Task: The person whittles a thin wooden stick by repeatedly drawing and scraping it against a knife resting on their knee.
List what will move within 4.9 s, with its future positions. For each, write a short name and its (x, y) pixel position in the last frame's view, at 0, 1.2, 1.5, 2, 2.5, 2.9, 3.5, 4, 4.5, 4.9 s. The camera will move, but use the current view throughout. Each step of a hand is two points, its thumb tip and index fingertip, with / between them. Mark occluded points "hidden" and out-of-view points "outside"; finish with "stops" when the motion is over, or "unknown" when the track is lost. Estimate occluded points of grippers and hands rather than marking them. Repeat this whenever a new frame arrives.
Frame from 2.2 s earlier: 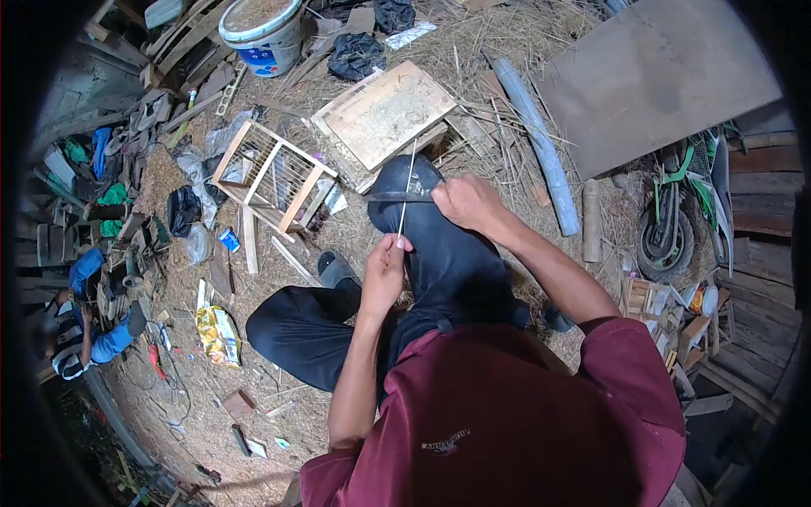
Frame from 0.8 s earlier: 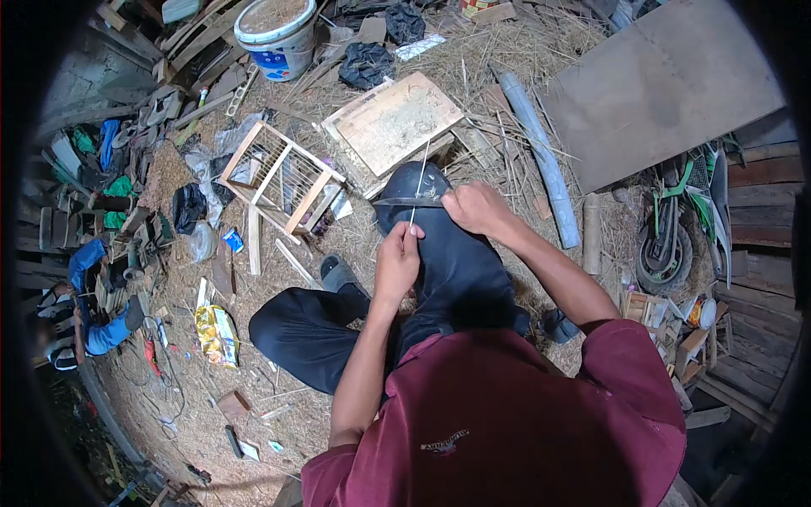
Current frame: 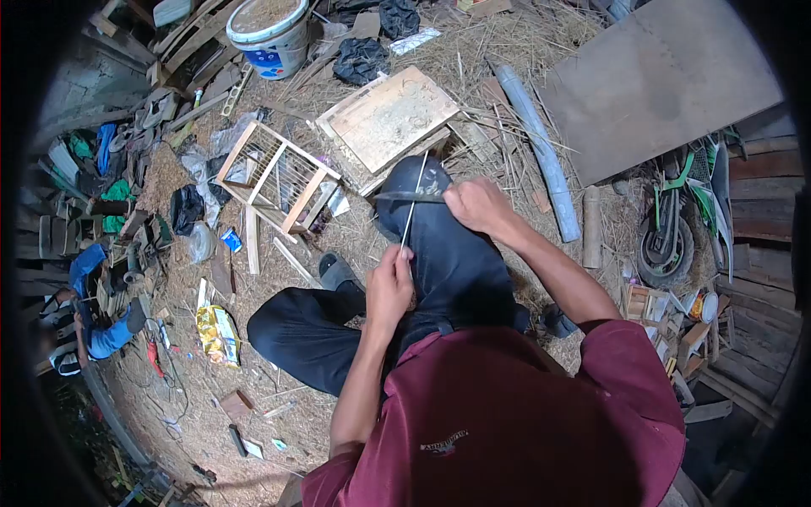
black-handled knife: (426, 196) (440, 182) (497, 164) (399, 127) (314, 114) (297, 124) (300, 122) (318, 181) (335, 177) (345, 159)
thin wooden stick: (411, 213) (403, 249) (359, 259) (326, 280) (310, 283) (307, 291) (306, 278) (280, 235) (267, 270) (306, 280)
left hand: (402, 252)/(406, 256) (392, 294)/(402, 304) (356, 310)/(369, 323) (326, 312)/(340, 326) (317, 305)/(345, 305) (296, 266)/(315, 249) (305, 259)/(313, 243) (256, 253)/(256, 240) (205, 328)/(261, 262) (273, 303)/(303, 268)
right hand: (449, 189)/(463, 203) (459, 179)/(467, 191) (506, 145)/(486, 170) (358, 155)/(355, 166) (264, 161)/(268, 170) (257, 185)/(261, 188) (263, 169)/(260, 178) (300, 232)/(302, 231) (311, 220)/(313, 217) (330, 206)/(330, 192)

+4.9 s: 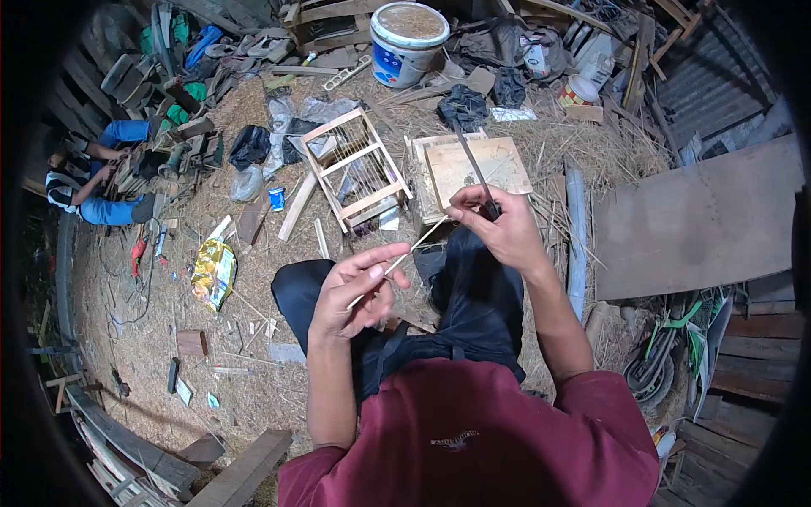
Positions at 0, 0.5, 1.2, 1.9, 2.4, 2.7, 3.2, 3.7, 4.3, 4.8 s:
black-handled knife: (483, 185) (522, 217) (494, 240) (486, 243) (500, 242) (511, 238) (484, 249) (500, 246) (495, 243) (488, 240)
thin wooden stick: (403, 257) (465, 245) (485, 243) (480, 242) (485, 250) (444, 274) (478, 236) (452, 278) (486, 238) (493, 229)
left hand: (369, 260)/(402, 248) (462, 252)/(471, 259) (457, 285)/(461, 295) (474, 251)/(477, 263) (450, 292)/(454, 304) (401, 319)/(403, 332) (461, 256)/(460, 262) (410, 320)/(411, 326) (475, 253)/(471, 257) (460, 272)/(457, 270)
right hand: (455, 212)/(455, 202) (505, 228)/(515, 233) (499, 248)/(513, 258) (492, 250)/(505, 262) (506, 251)/(517, 263) (514, 247)/(522, 261) (490, 256)/(502, 262) (505, 255)/(515, 265) (506, 261)/(503, 235) (499, 263)/(491, 235)

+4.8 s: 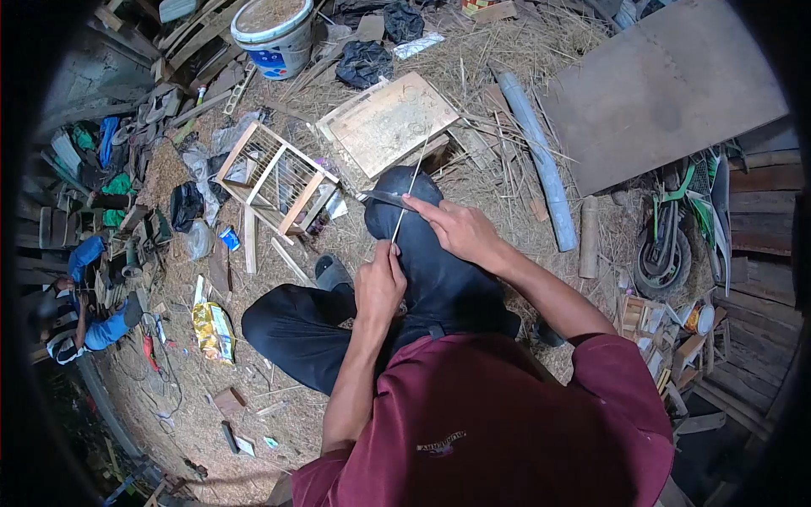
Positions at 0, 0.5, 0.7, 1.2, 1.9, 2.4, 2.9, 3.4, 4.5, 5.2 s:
black-handled knife: (408, 203) (430, 172) (409, 205) (422, 185) (408, 206) (433, 188) (411, 202) (434, 182) (432, 196) (418, 194)
thin wooden stick: (411, 188) (401, 232) (410, 181) (409, 211) (413, 190) (399, 251) (414, 188) (395, 249) (402, 257) (413, 192)
left hand: (392, 251)/(391, 248) (381, 290)/(385, 287) (395, 229)/(396, 231) (385, 274)/(385, 270) (395, 245)/(404, 255) (370, 308)/(377, 320) (402, 222)/(412, 234) (364, 312)/(371, 326) (371, 316)/(375, 333) (396, 247)/(408, 263)
right hand: (433, 222)/(408, 197) (449, 195)/(440, 164) (434, 221)/(410, 194) (441, 204)/(424, 177) (432, 220)/(409, 198) (448, 203)/(433, 177) (432, 215)/(408, 191) (453, 201)/(438, 178) (458, 210)/(439, 188) (440, 209)/(419, 188)

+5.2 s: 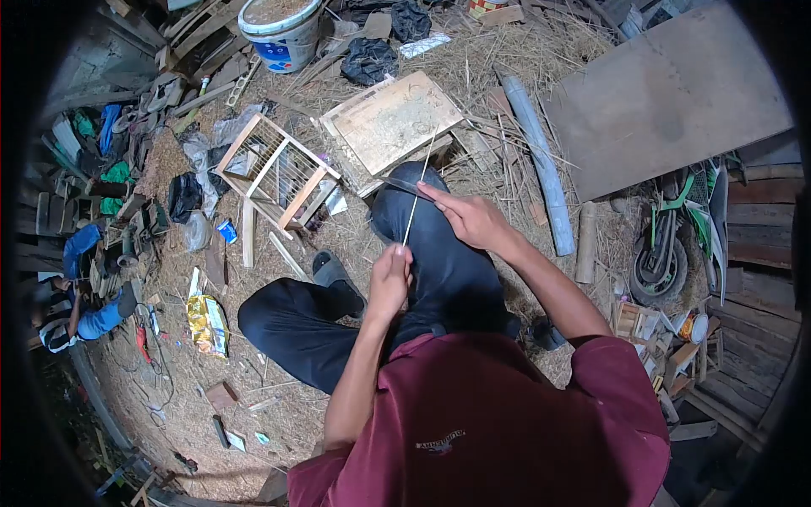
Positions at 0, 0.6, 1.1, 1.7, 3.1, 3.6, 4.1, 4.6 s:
black-handled knife: (423, 193) (424, 204) (422, 194) (419, 206) (414, 204) (427, 200) (422, 205) (419, 211)
thin wooden stick: (418, 190) (405, 203) (414, 202) (416, 179) (411, 193) (414, 216) (422, 177) (407, 221)
left hand: (399, 245)/(410, 261) (383, 260)/(395, 268) (391, 252)/(402, 264) (396, 224)/(406, 234) (394, 240)/(405, 255) (384, 279)/(393, 295) (405, 231)/(411, 240) (386, 279)/(393, 289)
right hand: (444, 208)/(424, 187) (445, 213)/(429, 184) (443, 208)/(424, 187) (436, 216)/(417, 190) (426, 213)/(447, 213) (439, 208)/(459, 213) (431, 214)/(456, 212) (428, 220)/(455, 215)

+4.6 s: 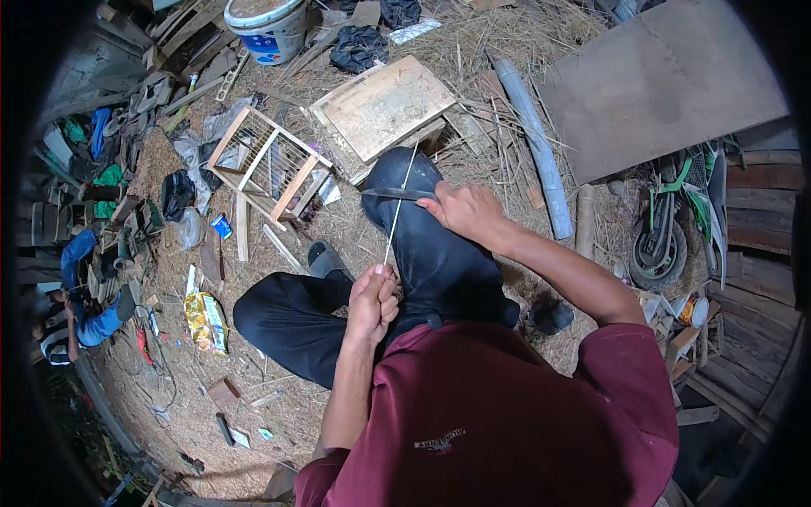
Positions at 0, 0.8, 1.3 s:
black-handled knife: (412, 195) (444, 167) (412, 196)
thin wooden stick: (399, 205) (344, 247) (409, 163)
left hand: (380, 266)/(387, 276) (339, 307)/(348, 316) (397, 216)/(406, 227)
right hand: (421, 204)/(449, 199) (451, 171)/(455, 188) (422, 206)/(445, 200)

